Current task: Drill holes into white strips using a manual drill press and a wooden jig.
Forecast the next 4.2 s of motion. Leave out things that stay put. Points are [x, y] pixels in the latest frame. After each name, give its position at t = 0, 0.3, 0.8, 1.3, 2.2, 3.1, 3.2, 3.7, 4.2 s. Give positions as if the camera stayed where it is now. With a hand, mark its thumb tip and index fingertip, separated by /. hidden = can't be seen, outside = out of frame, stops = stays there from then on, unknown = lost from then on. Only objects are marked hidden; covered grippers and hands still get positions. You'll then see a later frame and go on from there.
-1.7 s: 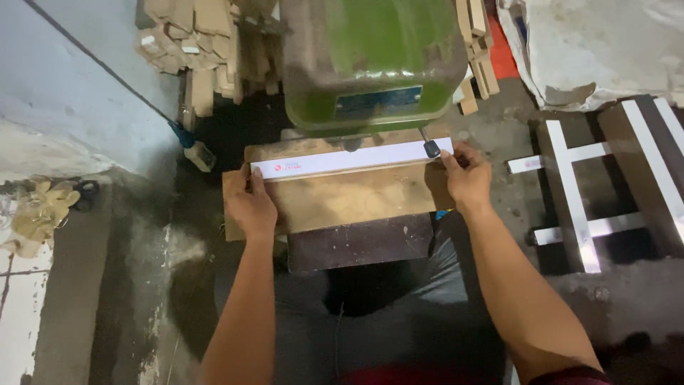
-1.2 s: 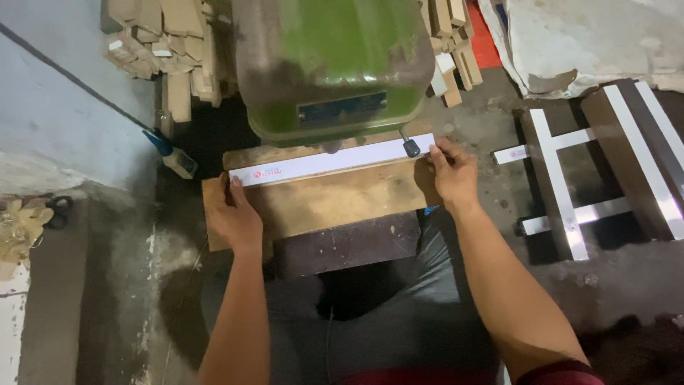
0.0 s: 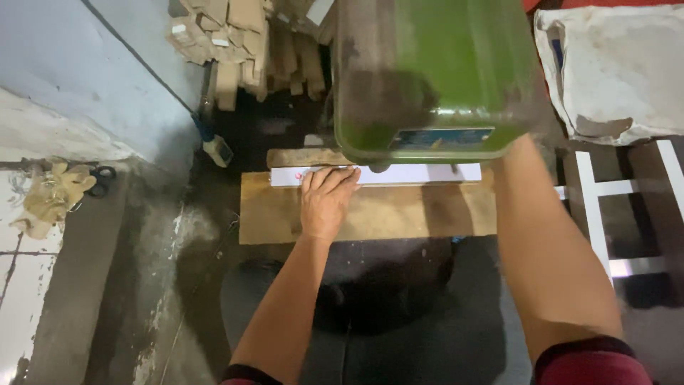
white strip with red logo: [375, 174] [375, 174] [374, 175] [374, 176] [379, 174] [378, 171] [382, 171] [422, 171] [424, 170]
drill press feed handle with black knobs: [455, 168] [463, 176] [492, 159] [492, 159] [463, 176] [465, 165] stops
left hand: [359, 187]/[363, 173] [355, 184]/[358, 172] [360, 185]/[359, 170] [359, 185]/[359, 173] [359, 185]/[361, 173] [285, 181]/[274, 178] [285, 180]/[275, 180] [324, 179]/[320, 173] [327, 175]/[315, 165]
right hand: [453, 107]/[448, 106] [505, 51]/[508, 20] [495, 180]/[499, 155] [494, 181]/[499, 158] [530, 70]/[526, 70] [481, 175]/[479, 171] [489, 175]/[486, 172] [525, 175]/[523, 171] [529, 175]/[532, 170]

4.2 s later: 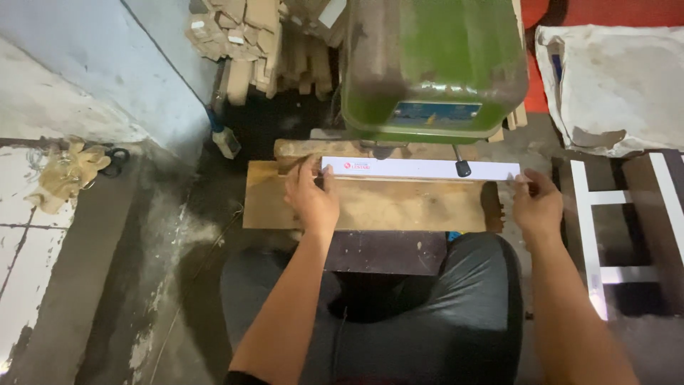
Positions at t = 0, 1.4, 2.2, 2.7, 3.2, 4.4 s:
white strip with red logo: [421, 169] [420, 172] [419, 170] [424, 169] [425, 171] [462, 171]
drill press feed handle with black knobs: [462, 166] [430, 153] [483, 151] [434, 152] [451, 163] [455, 166]
left hand: [329, 168]/[317, 158] [358, 178]/[358, 166] [359, 177]/[359, 165] [350, 177]/[359, 167] [350, 180]/[360, 166] [360, 169]/[363, 171]
right hand: [522, 178]/[525, 174] [496, 131]/[499, 115] [482, 169]/[484, 153] [507, 121]/[518, 103] [482, 85]/[463, 74] [555, 179]/[556, 176]

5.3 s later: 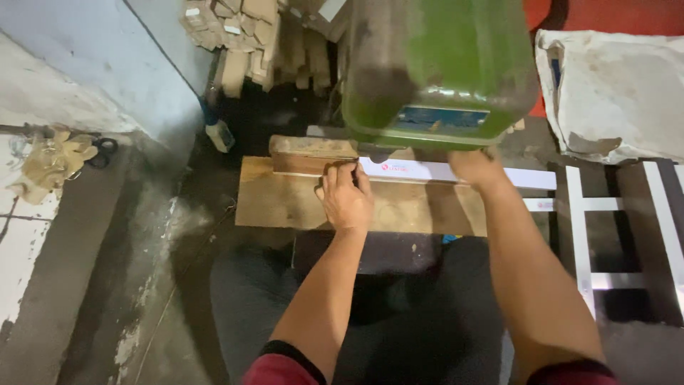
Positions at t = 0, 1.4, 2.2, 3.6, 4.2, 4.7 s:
white strip with red logo: [455, 173] [456, 180] [461, 178] [331, 173] [329, 164] [325, 164]
drill press feed handle with black knobs: [486, 153] [486, 152] [458, 174] [460, 169] [460, 169] [450, 162]
left hand: [359, 168]/[355, 168] [356, 168]/[353, 172] [360, 167]/[359, 174] [221, 170]/[217, 173] [237, 155]/[223, 153] [361, 177]/[360, 166]
right hand: [442, 146]/[440, 160] [479, 174]/[492, 154] [501, 76]/[521, 56] [429, 184]/[432, 179] [444, 175]/[445, 180] [455, 164]/[451, 175]

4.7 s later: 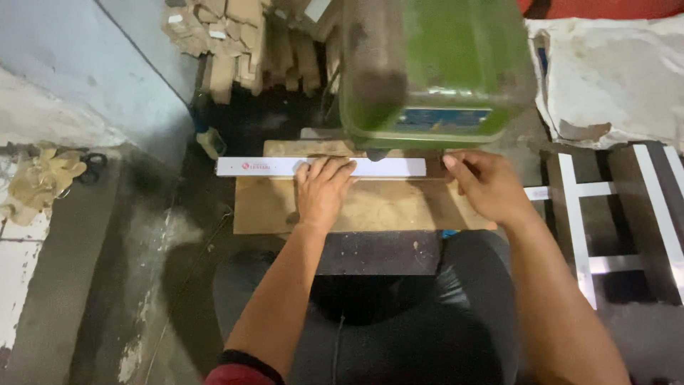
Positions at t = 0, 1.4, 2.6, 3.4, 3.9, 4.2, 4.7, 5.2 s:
white strip with red logo: [321, 167] [319, 169] [324, 168] [302, 171] [279, 168] stops
drill press feed handle with black knobs: [447, 158] [485, 151] [472, 164] [461, 165] [461, 165] [461, 165] [447, 160] [464, 163]
left hand: [357, 178]/[356, 166] [358, 177]/[352, 162] [356, 178]/[353, 165] [206, 171]/[194, 170] [182, 171]/[154, 170] [300, 172]/[287, 155] [356, 179]/[361, 168] [353, 179]/[358, 168]
right hand: [452, 161]/[449, 172] [483, 174]/[492, 154] [529, 39]/[520, 65] [405, 178]/[403, 176] [380, 174]/[381, 172] [423, 179]/[417, 176] [438, 158]/[435, 178] [472, 81]/[467, 63]

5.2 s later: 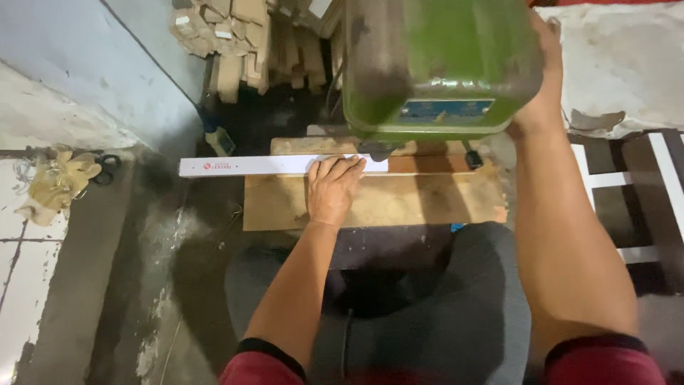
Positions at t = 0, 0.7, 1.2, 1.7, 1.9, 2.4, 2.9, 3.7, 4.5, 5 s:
white strip with red logo: [283, 165] [283, 167] [284, 167] [287, 167] [287, 167] [286, 166] [294, 170] [441, 166] [436, 164] [444, 163]
drill press feed handle with black knobs: [472, 157] [492, 142] [493, 141] [447, 147] [456, 161] [461, 144] [468, 159] [468, 159] [466, 162] [493, 149]
left hand: [360, 176]/[365, 164] [364, 175]/[363, 161] [366, 173]/[364, 161] [365, 172]/[364, 162] [357, 175]/[366, 163] [348, 170]/[347, 154] [195, 171]/[187, 173] [362, 172]/[362, 157] stops
right hand: [479, 73]/[474, 54] [500, 168]/[497, 144] [502, 166]/[499, 144] [523, 113]/[535, 93] [529, 66]/[528, 60] [467, 137]/[462, 131] [394, 178]/[389, 173] [552, 157]/[552, 168] [475, 161]/[474, 159] [460, 152]/[473, 169]

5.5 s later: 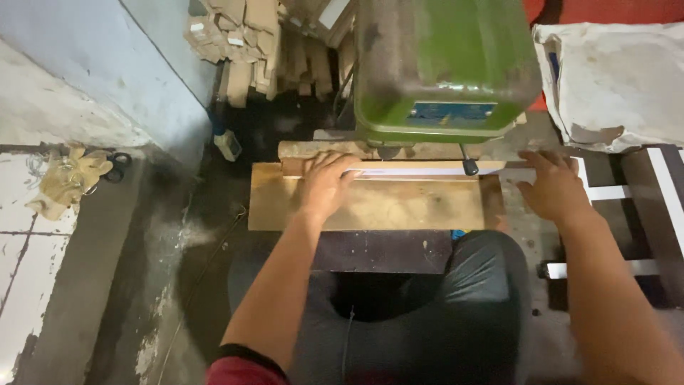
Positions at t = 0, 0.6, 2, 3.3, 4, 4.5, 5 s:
white strip with red logo: [445, 168] [323, 169] [318, 166] outside outside outside outside
drill press feed handle with black knobs: [469, 165] [469, 165] [476, 154] [480, 173] stops
left hand: [356, 173]/[361, 162] [244, 171]/[232, 157] [371, 172]/[372, 158] unknown
right hand: [521, 185]/[521, 155] [403, 175]/[409, 166] [451, 149]/[454, 153] outside unknown

